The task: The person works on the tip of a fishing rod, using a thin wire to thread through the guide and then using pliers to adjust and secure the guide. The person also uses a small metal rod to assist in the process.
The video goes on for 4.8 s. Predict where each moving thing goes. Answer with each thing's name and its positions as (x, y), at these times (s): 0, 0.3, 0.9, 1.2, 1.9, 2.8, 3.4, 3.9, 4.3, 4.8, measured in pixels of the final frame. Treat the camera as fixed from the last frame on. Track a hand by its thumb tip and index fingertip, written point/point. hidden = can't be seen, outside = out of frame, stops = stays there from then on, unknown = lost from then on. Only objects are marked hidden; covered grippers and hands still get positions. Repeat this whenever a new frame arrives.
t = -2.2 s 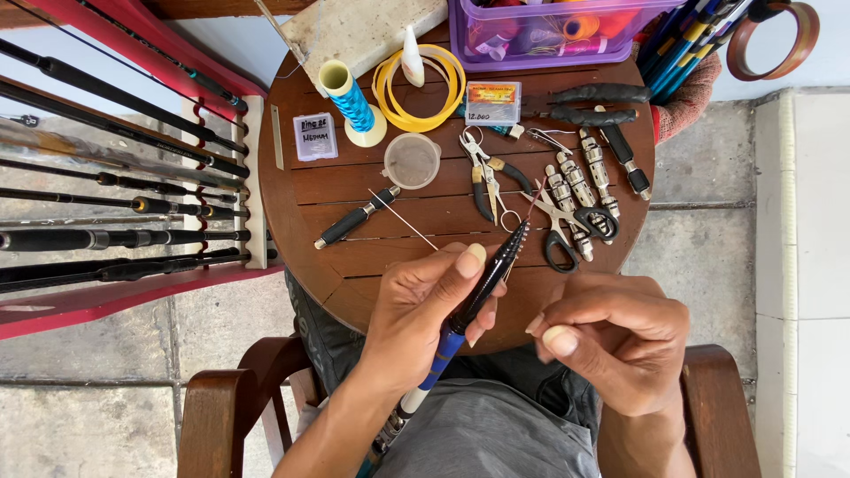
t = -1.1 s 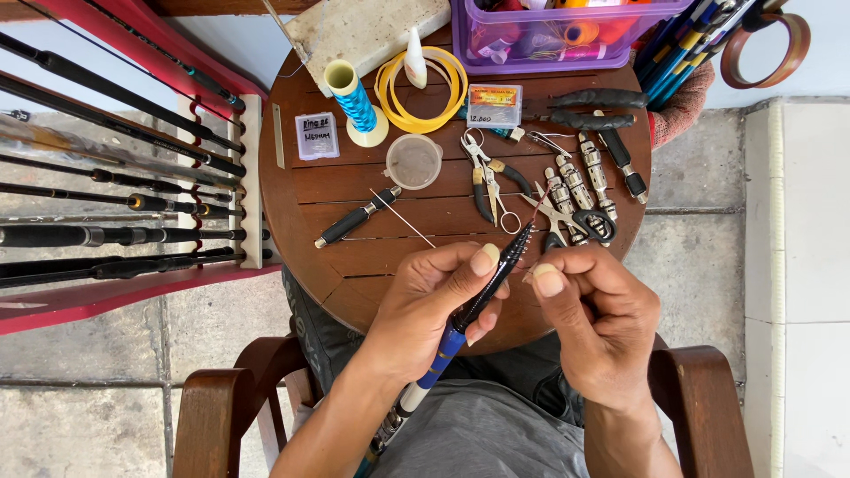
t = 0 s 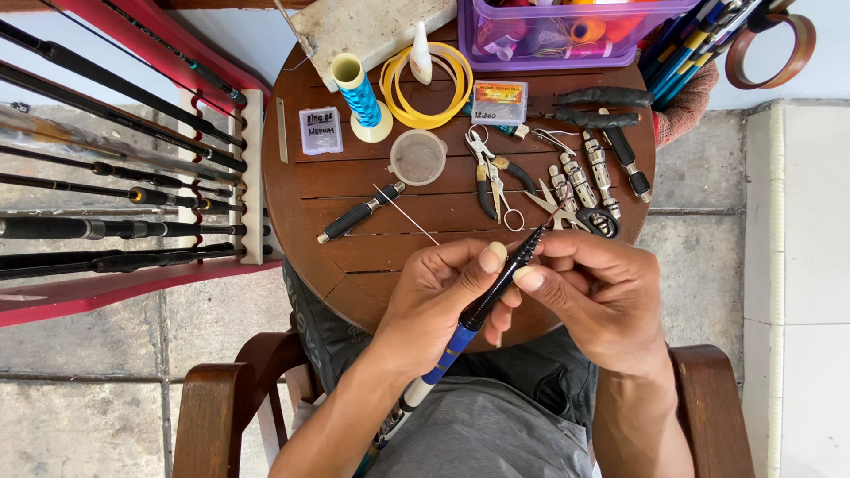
black and blue telescopic fishing rod: (466, 328) (500, 282) (497, 294) (498, 292) (500, 288) (497, 291) (502, 291) (498, 300) (494, 322) (519, 276)
left hand: (499, 258)/(514, 281) (486, 282)/(495, 254) (493, 280)/(496, 273) (492, 270)/(495, 272) (495, 274)/(495, 276) (490, 266)/(494, 272) (494, 270)/(497, 272) (491, 274)/(491, 282) (497, 276)/(497, 285) (496, 298)/(506, 270)
right hand: (521, 279)/(529, 266) (521, 267)/(523, 257) (520, 275)/(525, 260) (554, 286)/(569, 258) (551, 287)/(547, 274) (544, 281)/(543, 277) (544, 290)/(543, 280) (534, 298)/(536, 289) (533, 296)/(536, 296) (534, 273)/(537, 275)

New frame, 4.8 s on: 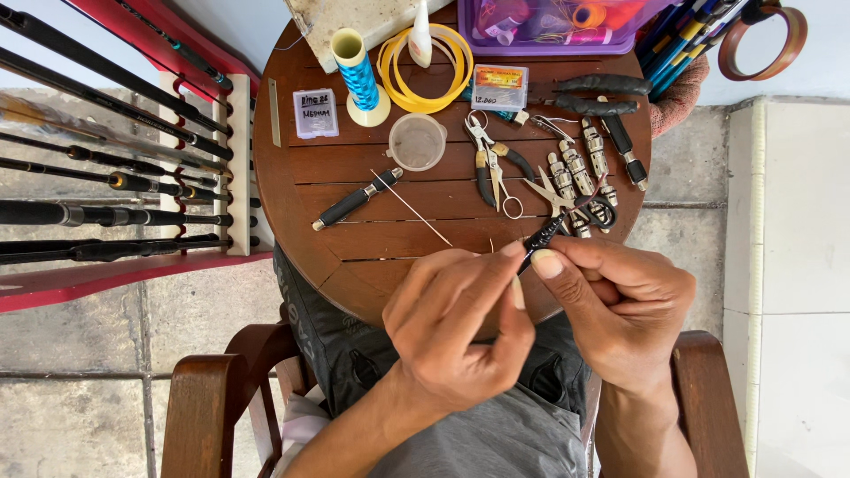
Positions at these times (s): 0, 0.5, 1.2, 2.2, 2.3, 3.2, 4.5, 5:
black and blue telescopic fishing rod: (526, 258) (466, 309) (499, 248) (453, 312) (451, 316) (460, 314) (441, 344) (460, 319)
thin dark wrapping thread: (537, 268) (543, 265) (552, 262) (555, 261) (555, 261) (555, 280) stops
left hand: (504, 279)/(517, 249) (518, 280)/(506, 244) (490, 268)/(502, 229) (498, 258)/(524, 232) (496, 264)/(525, 234) (511, 267)/(527, 236) (520, 299)/(540, 263) (509, 272)/(525, 263)
right hand: (539, 255)/(542, 258) (564, 278)/(564, 264) (585, 269)/(589, 271) (591, 266)/(596, 263) (587, 265)/(593, 266) (585, 295)/(594, 290) (583, 287)/(589, 284) (587, 283)/(589, 283)

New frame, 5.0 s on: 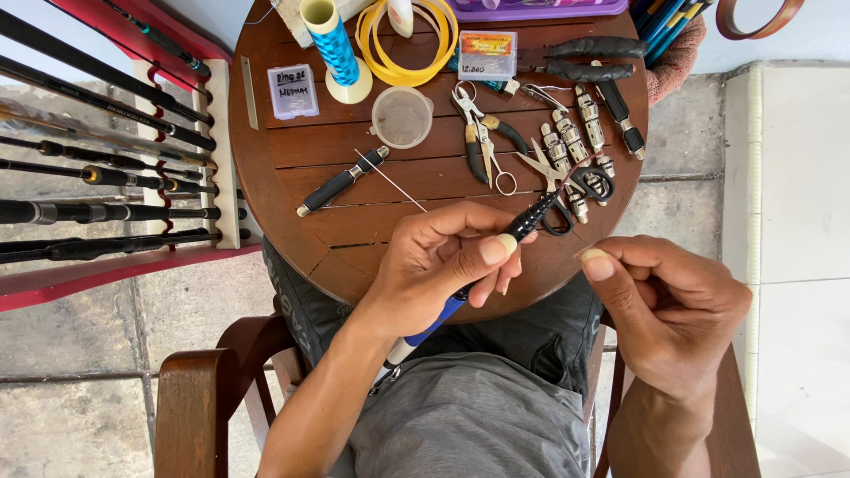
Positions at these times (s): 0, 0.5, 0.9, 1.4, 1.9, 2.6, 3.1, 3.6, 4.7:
thin dark wrapping thread: (555, 248) (559, 249) (558, 251) (558, 262) (562, 253) (560, 258) (560, 253) (559, 258) (553, 267)
left hand: (506, 248)/(523, 238) (512, 261)/(515, 237) (503, 249)/(540, 242) (524, 268)/(501, 231) (506, 255)/(514, 245) (512, 260)/(516, 244) (512, 264)/(536, 250) (515, 267)/(508, 241) (511, 263)/(500, 236)
right hand: (589, 257)/(592, 256) (594, 254)/(599, 251) (597, 254)/(602, 254) (597, 280)/(604, 268) (602, 261)/(603, 258) (595, 268)/(600, 262) (598, 260)/(600, 257) (599, 269)/(606, 262) (592, 284)/(599, 277)

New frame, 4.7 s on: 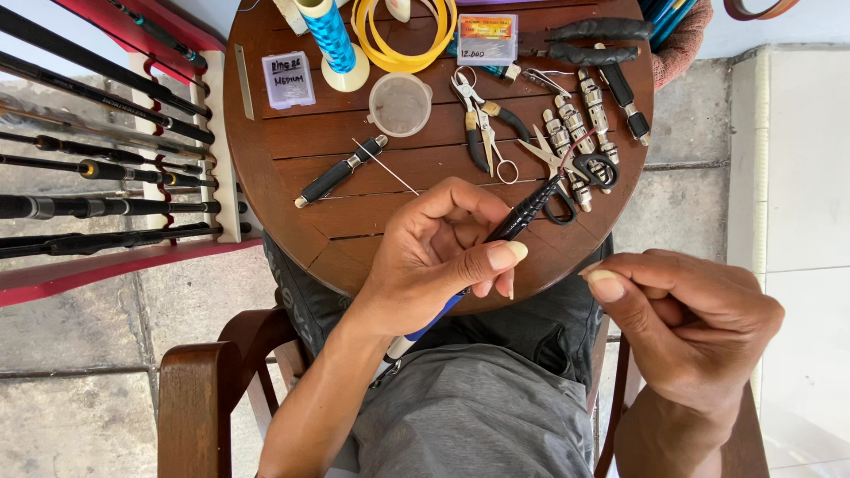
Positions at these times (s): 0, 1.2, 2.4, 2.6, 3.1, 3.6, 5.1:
black and blue telescopic fishing rod: (456, 297) (446, 313) (487, 262) (476, 262) (428, 266) (435, 243) (451, 219)
metal nail clipper: hidden hidden hidden hidden (504, 251) (519, 212) (505, 201)
left hand: (512, 254)/(500, 225) (519, 276)/(498, 230) (530, 269)/(536, 235) (533, 257)/(531, 235) (488, 235)/(484, 240) (488, 218)/(492, 221) (494, 190)/(499, 190)
right hand: (595, 274)/(602, 267) (602, 257)/(607, 253) (590, 254)/(595, 251) (578, 250)/(584, 253) (520, 233)/(504, 218) (519, 226)/(517, 221) (519, 232)/(560, 179)

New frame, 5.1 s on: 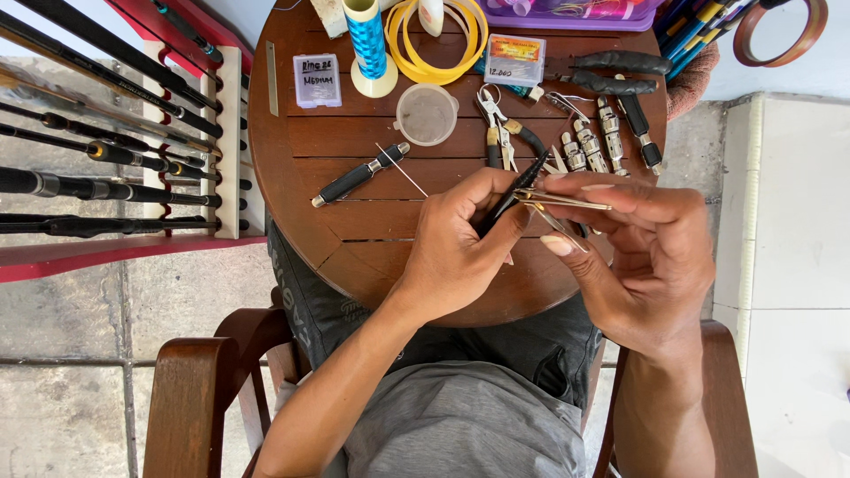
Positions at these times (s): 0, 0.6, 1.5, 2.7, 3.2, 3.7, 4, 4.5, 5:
black and blue telescopic fishing rod: (482, 228) (483, 230) (481, 229) (484, 248) (481, 247) (468, 244) (463, 242) (454, 256) (445, 281)
metal nail clipper: (558, 212) (553, 216) (560, 215) (522, 276) stops
left hand: (528, 203)/(533, 204) (522, 205)/(532, 206) (524, 207)/(527, 207) (541, 230)/(531, 236) (536, 229)/(527, 234) (525, 224)/(520, 222) (516, 220)/(511, 224) (518, 245)/(509, 218) (502, 239)/(471, 225)
right hand: (555, 245)/(603, 196) (556, 246)/(593, 215) (567, 240)/(602, 207) (541, 237)/(532, 228) (528, 242)/(527, 228) (587, 247)/(592, 253) (620, 267)/(611, 266) (615, 255)/(613, 256) (639, 253)/(639, 248)

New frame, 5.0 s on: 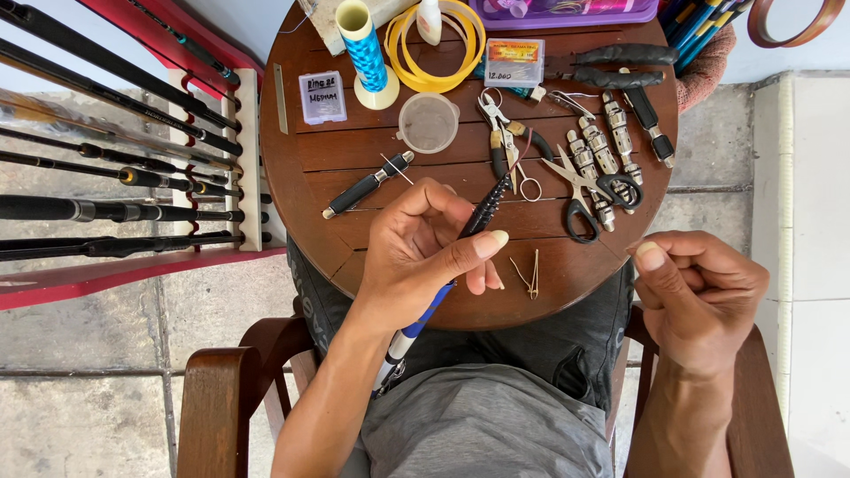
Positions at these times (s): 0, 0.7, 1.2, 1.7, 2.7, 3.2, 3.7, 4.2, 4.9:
black and blue telescopic fishing rod: (442, 288) (437, 288) (444, 294) (448, 294) (456, 301) (460, 304) (466, 307) (473, 308) (483, 314)
thin dark wrapping thread: (571, 239) (568, 235) (569, 235) (571, 237) (577, 246) (575, 245) (571, 247) (562, 248) (560, 253)
left hand: (496, 245)/(466, 232) (481, 240)/(471, 226) (496, 249)/(475, 229) (491, 249)/(491, 232) (492, 242)/(513, 237) (495, 245)/(527, 237) (501, 245)/(532, 240) (512, 251)/(536, 243) (531, 271)/(526, 252)
right hand: (645, 251)/(645, 246) (642, 248)/(648, 241) (643, 246)/(644, 241) (643, 248)/(644, 243) (644, 254)/(646, 252) (633, 252)/(636, 249) (621, 252)/(630, 245) (603, 253)/(611, 246) (587, 256)/(595, 251)

